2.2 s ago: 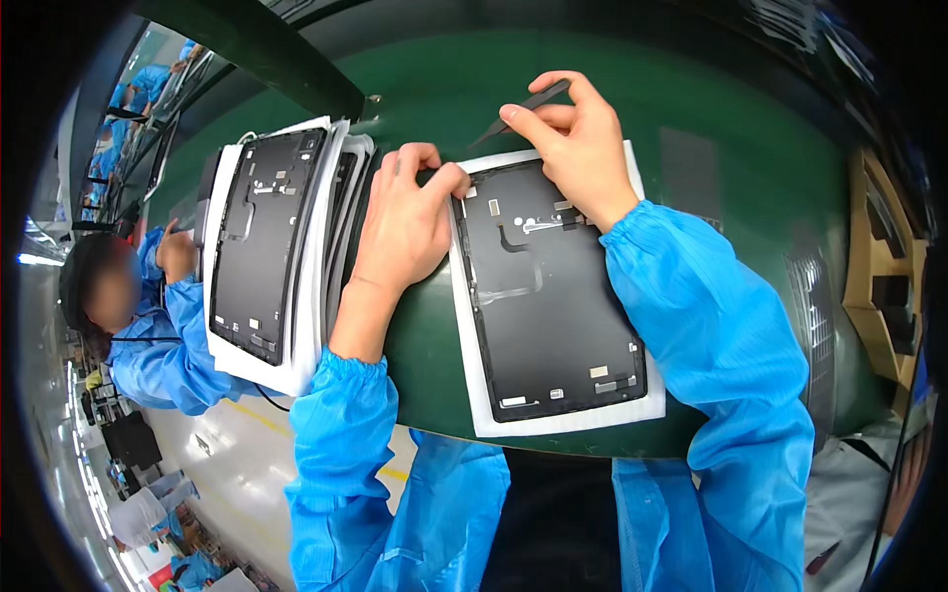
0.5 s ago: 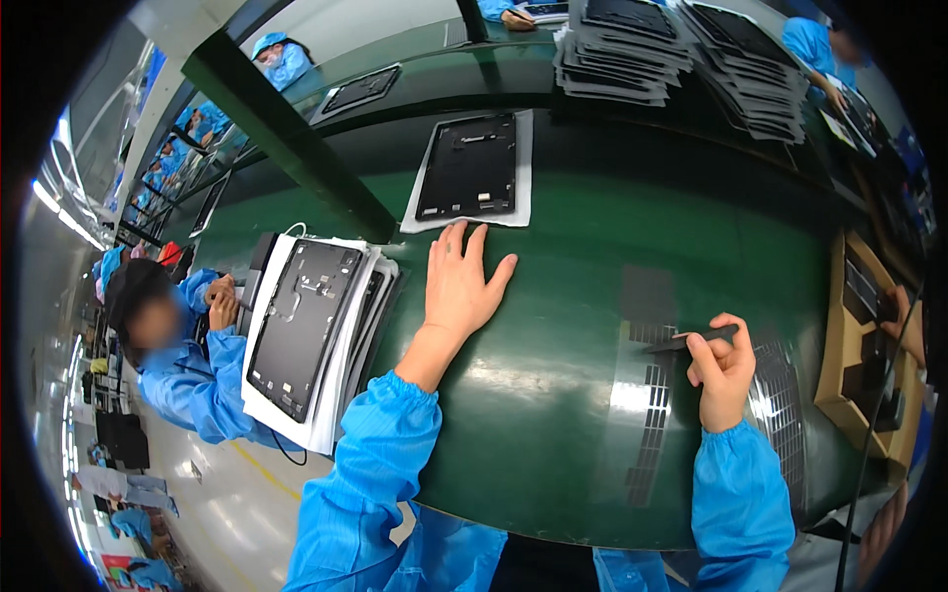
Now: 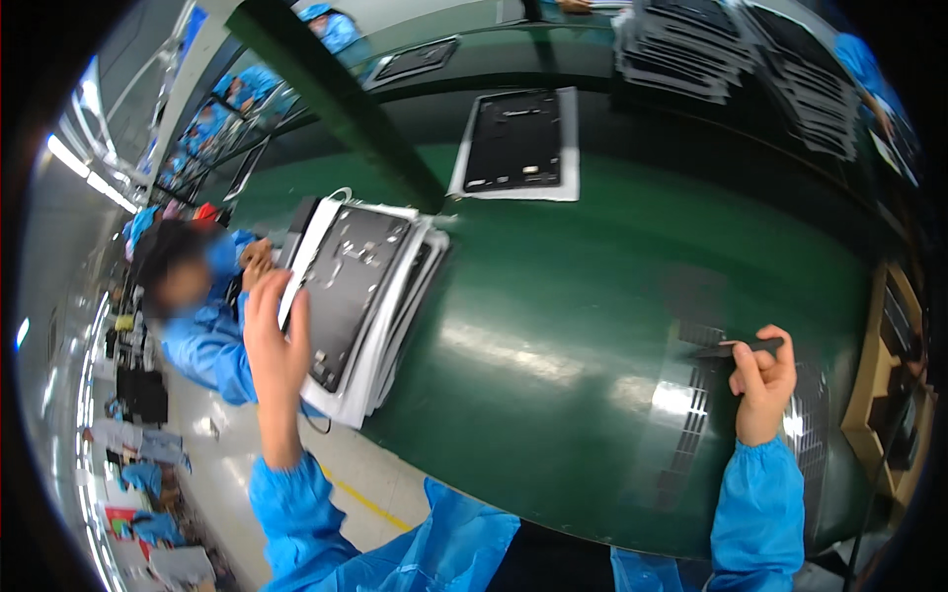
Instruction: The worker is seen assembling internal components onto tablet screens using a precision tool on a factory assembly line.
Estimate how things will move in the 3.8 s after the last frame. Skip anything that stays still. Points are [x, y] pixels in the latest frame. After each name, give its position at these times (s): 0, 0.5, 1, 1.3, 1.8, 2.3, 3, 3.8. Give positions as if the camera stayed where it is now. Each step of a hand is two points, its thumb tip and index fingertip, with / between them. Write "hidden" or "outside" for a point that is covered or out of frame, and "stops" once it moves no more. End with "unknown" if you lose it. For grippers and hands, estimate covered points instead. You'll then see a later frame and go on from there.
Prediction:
black tweezers: [738, 348] [736, 344] [729, 343] [728, 342] [730, 326] [747, 349] [740, 358] [736, 352]
black tablet housing on white foam sheet: [348, 293] [348, 293] [336, 291] [334, 293] [298, 292] [574, 382] [586, 375] [586, 375]
left hand: [300, 295]/[288, 275] [290, 291]/[287, 293] [283, 277]/[275, 281] [295, 281]/[290, 279] [184, 284]/[173, 252] [504, 371]/[495, 328] [678, 385]/[691, 349] [671, 384]/[689, 350]
right hand: [739, 345]/[756, 331] [741, 340]/[756, 327] [732, 338]/[745, 323] [729, 341]/[743, 327] [727, 324]/[741, 311] [746, 348]/[745, 332] [731, 360]/[731, 348] [727, 353]/[730, 345]

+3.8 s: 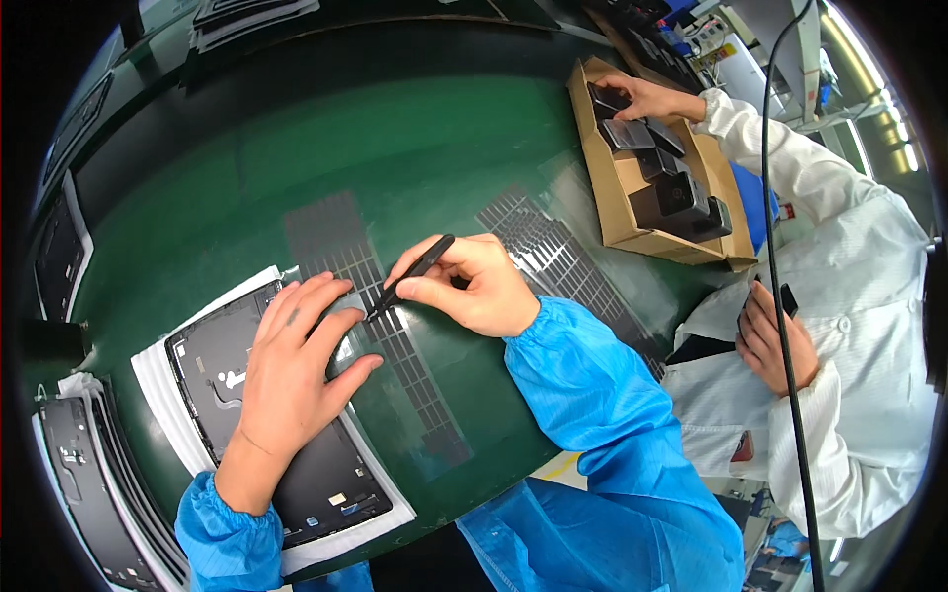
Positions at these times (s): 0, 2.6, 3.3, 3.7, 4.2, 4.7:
black tweezers: [410, 277] [304, 385] [275, 433] stops
small black adhesive strip: hidden [271, 447] [263, 486] stops
right hand: [400, 285]/[398, 274] [311, 378]/[293, 357] [269, 434]/[267, 390] stops

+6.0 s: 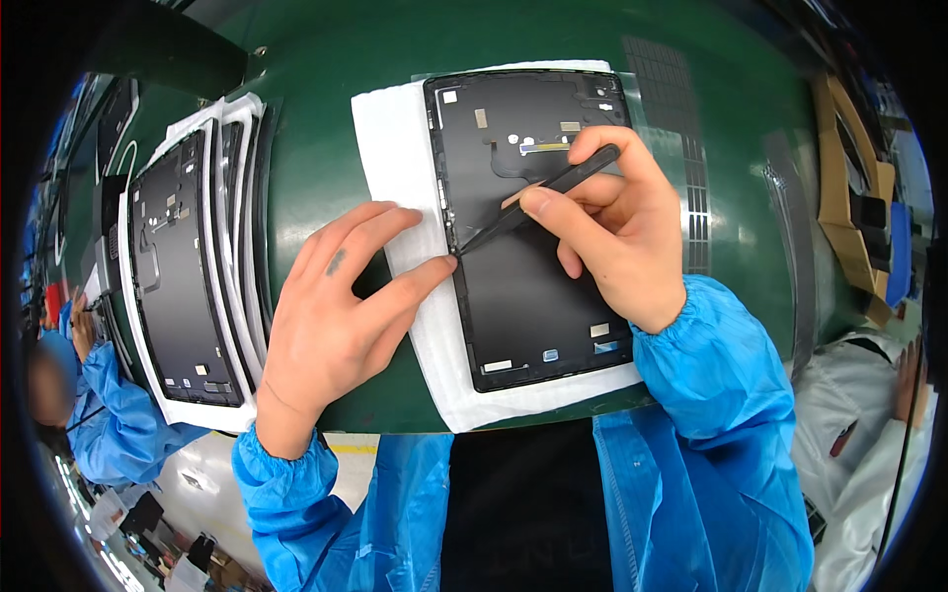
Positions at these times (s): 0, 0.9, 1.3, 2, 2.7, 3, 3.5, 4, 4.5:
black tweezers: [538, 200] [527, 208] [528, 198] [683, 140] [682, 100] [693, 104] stops
left hand: [397, 295]/[437, 264] [410, 306]/[438, 284] [406, 285]/[445, 281] [438, 326]/[454, 281] [507, 224]/[512, 171] [638, 149]/[634, 92] [640, 157]/[632, 100] [636, 158]/[631, 104] [636, 154]/[626, 108]
right hand: [529, 202]/[562, 156] [507, 223]/[540, 178] [522, 200]/[554, 155] [691, 142]/[713, 104] [678, 101]/[677, 87] [690, 99]/[689, 86] stops

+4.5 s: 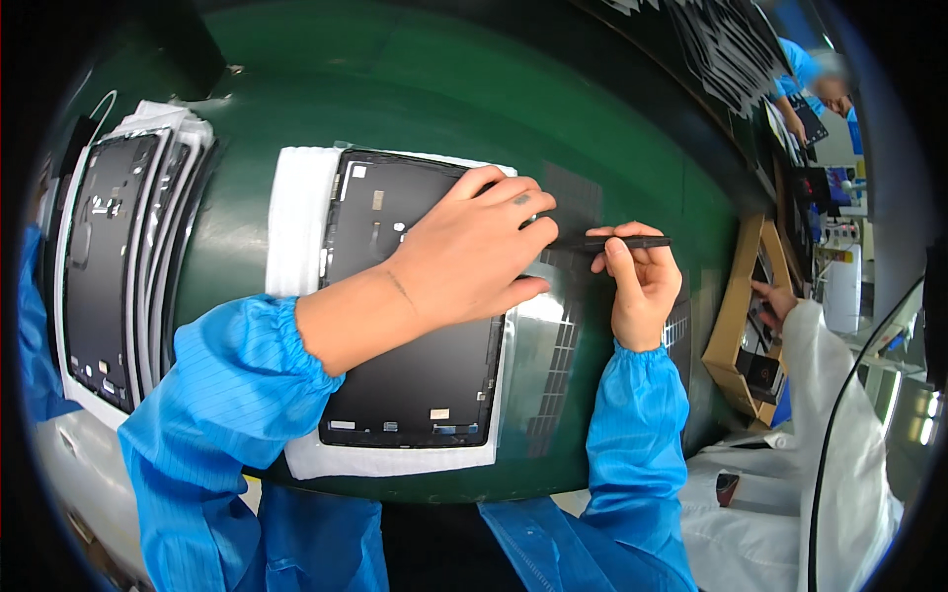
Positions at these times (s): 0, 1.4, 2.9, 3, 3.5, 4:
black tweezers: [607, 243] [656, 225] [421, 230] [422, 230] [419, 227] [423, 219]
left hand: [535, 279]/[540, 235] [444, 449]/[432, 425] [308, 321]/[316, 289] [307, 320]/[319, 288] [303, 316]/[327, 289] [284, 285]/[323, 273]
right hand: [611, 241]/[615, 227] [660, 229]/[657, 211] [413, 221]/[459, 187] [413, 220]/[458, 187] [410, 222]/[451, 191] [415, 212]/[458, 186]

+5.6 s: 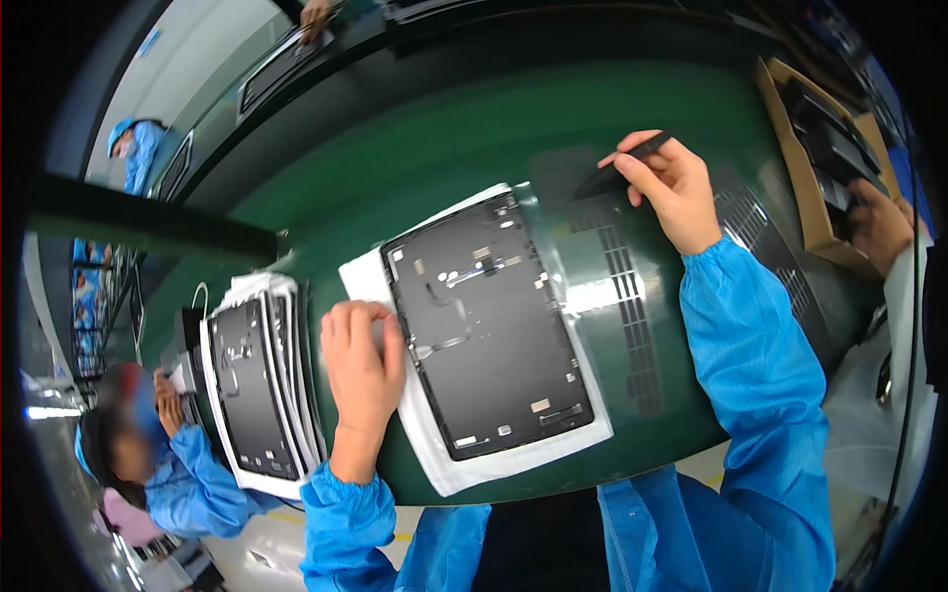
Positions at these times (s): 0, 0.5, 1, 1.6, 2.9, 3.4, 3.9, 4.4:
black tweezers: [622, 164] [593, 162] [591, 171] [595, 162] [443, 241] [434, 229] [433, 232] [425, 241]
left hand: [385, 321]/[381, 313] [551, 225]/[545, 183] [552, 231]/[541, 189] [551, 228]/[537, 193] [399, 340]/[392, 326] [402, 362]/[407, 345] [416, 374]/[421, 360] [396, 345]/[389, 325]
right hand: [617, 156]/[615, 143] [589, 172]/[588, 161] [585, 180]/[583, 167] [589, 165]/[588, 156] [433, 239]/[432, 214] [418, 223]/[432, 184] [422, 229]/[432, 190] [416, 241]/[415, 197]

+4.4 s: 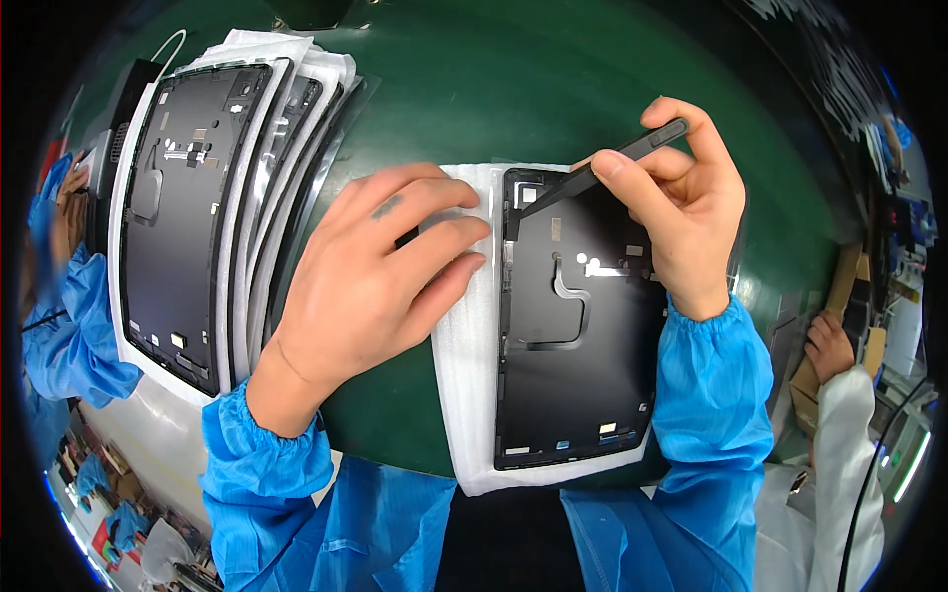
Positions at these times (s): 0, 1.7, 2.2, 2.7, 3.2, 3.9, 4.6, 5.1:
black tweezers: [604, 167] [607, 144] [616, 129] [614, 113] [642, 110] [800, 205] [763, 203] [758, 205]
black tablet housing on white foam sheet: [578, 318] [578, 318] [578, 318] [578, 318] [578, 318] [600, 266] outside outside
small black adhesive strip: [512, 225] [512, 187] hidden hidden hidden hidden hidden hidden
left hand: [454, 259]/[472, 231] [445, 232]/[495, 206] [459, 198]/[495, 191] [457, 190]/[491, 204] [377, 201]/[364, 199] [492, 226]/[424, 110] [512, 118]/[512, 63] [411, 198]/[389, 116]
right hand: [597, 159]/[632, 112] [603, 134]/[639, 108] [617, 119]/[647, 100] [611, 109]/[637, 87] [621, 112]/[651, 92] [805, 204]/[803, 191] [775, 204]/[777, 200] [773, 207]/[776, 199]

